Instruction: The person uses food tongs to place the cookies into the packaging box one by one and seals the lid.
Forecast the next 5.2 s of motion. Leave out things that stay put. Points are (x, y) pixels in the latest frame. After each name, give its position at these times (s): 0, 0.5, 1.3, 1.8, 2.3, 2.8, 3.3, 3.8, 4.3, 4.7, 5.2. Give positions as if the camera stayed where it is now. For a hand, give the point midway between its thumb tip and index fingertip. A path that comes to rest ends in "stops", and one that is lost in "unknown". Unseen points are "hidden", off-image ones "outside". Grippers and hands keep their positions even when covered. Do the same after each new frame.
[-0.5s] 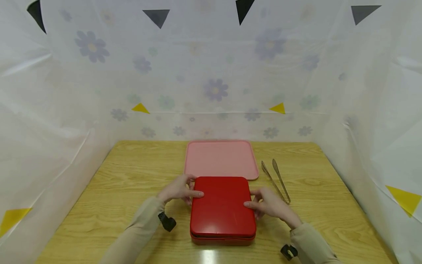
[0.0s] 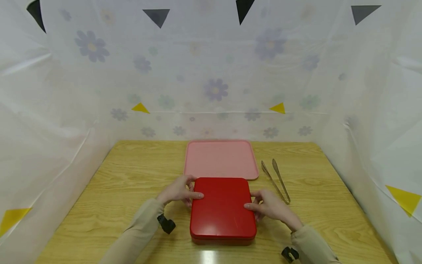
left hand: (202, 187) (203, 190) (202, 190) (201, 192) (201, 191) (200, 191) (201, 191) (201, 191) (199, 216) stops
right hand: (245, 204) (245, 205) (245, 203) (247, 201) (247, 201) (247, 201) (248, 203) (248, 202) (249, 211) stops

